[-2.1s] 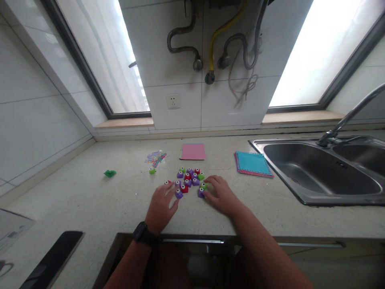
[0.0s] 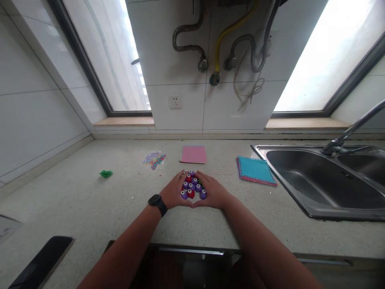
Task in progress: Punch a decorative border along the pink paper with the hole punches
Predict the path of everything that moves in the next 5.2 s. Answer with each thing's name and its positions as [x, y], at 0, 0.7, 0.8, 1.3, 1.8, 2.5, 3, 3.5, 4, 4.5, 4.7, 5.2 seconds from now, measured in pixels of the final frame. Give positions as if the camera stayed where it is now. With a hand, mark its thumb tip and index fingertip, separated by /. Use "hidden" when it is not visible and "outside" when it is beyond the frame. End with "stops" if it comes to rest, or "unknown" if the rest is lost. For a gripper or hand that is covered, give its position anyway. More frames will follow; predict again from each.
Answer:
left hand: [191, 209]/[188, 172] [177, 193]/[173, 171] [175, 193]/[177, 176] [169, 178]/[171, 166] [156, 158]/[156, 151] [160, 159]/[161, 155] [156, 154]/[157, 153] [154, 158]/[156, 155] [155, 159]/[157, 159] [151, 154]/[152, 153] [149, 155]/[149, 153] [150, 160]/[150, 158]
right hand: [197, 209]/[195, 174] [210, 183]/[209, 168] [211, 180]/[209, 168] [212, 178]/[209, 170] [211, 176]/[209, 170] [208, 176]/[207, 170] stops

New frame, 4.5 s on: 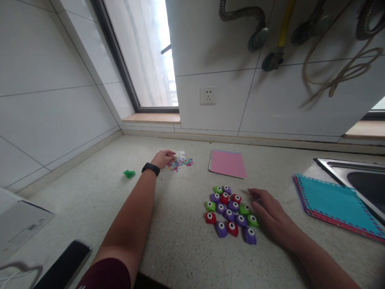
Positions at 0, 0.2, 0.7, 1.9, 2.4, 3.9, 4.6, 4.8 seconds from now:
pile of colorful paper confetti: [181, 163] [180, 163] [181, 163] [184, 163] [190, 163] [185, 163] [187, 163] [190, 163]
left hand: [175, 157]/[176, 155] [173, 157]/[172, 155] [174, 163]/[173, 160] [181, 160]/[179, 157] [191, 162]/[187, 160] [179, 166]/[179, 162] [185, 161]/[185, 157] [194, 165]/[194, 157]

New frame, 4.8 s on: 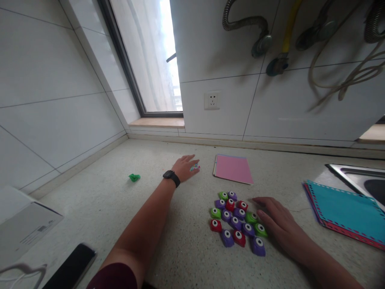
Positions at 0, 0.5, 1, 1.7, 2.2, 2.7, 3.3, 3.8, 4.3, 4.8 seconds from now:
pile of colorful paper confetti: [194, 168] [194, 163] [191, 165] [188, 168] [183, 168] stops
left hand: [198, 170]/[198, 161] [201, 173]/[194, 161] [200, 168]/[190, 160] [189, 163]/[187, 159] [173, 173]/[173, 168] unknown
right hand: [259, 212]/[253, 203] [259, 212]/[252, 203] [259, 212]/[252, 203] [259, 211]/[252, 203] [259, 211]/[252, 202] [261, 210]/[253, 201] [263, 207]/[256, 200] [209, 162]/[204, 155] [184, 153]/[184, 149] [188, 152]/[184, 148]

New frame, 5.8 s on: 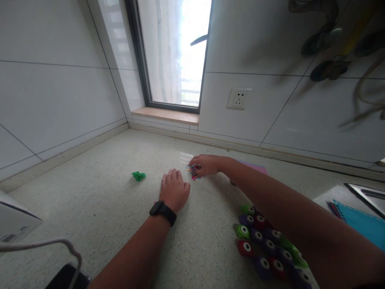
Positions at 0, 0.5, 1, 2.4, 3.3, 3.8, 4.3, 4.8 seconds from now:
right hand: [197, 174]/[188, 168] [194, 176]/[190, 171] [196, 167]/[191, 166] [201, 165]/[195, 166] [196, 164]/[195, 167] [197, 167]/[196, 167] [198, 175]/[190, 176] [204, 178]/[194, 178]

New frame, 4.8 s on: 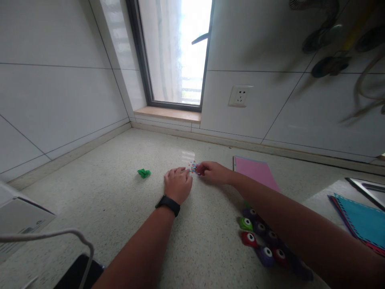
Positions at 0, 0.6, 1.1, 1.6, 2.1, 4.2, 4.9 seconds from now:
left hand: [189, 176]/[192, 172] [192, 180]/[194, 176] [192, 182]/[190, 170] [193, 182]/[192, 170] [192, 180]/[190, 168] [188, 178]/[187, 169] [182, 173]/[180, 164]
right hand: [207, 174]/[198, 174] [216, 169]/[211, 169] [209, 168]/[207, 165] [209, 165]/[207, 160] [202, 162]/[199, 160] [198, 159]/[199, 157] [213, 159]/[203, 157]

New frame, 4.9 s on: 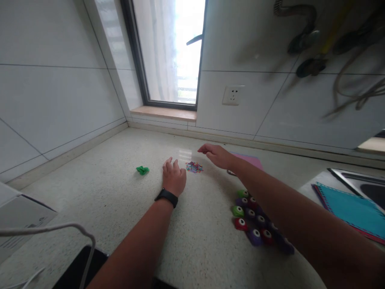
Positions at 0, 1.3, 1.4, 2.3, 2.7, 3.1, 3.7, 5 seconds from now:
left hand: [179, 169]/[177, 161] [233, 170]/[231, 160] [231, 170]/[231, 160] [229, 170]/[232, 164] [223, 169]/[222, 170] [204, 159]/[203, 159] [202, 176]/[203, 171] [245, 182]/[236, 172]
right hand: [207, 154]/[199, 154] [265, 182]/[266, 174] [266, 182]/[266, 174] [266, 182]/[266, 174] [266, 181]/[265, 174] [265, 180]/[264, 174] [266, 180]/[265, 174] [264, 183]/[267, 173]

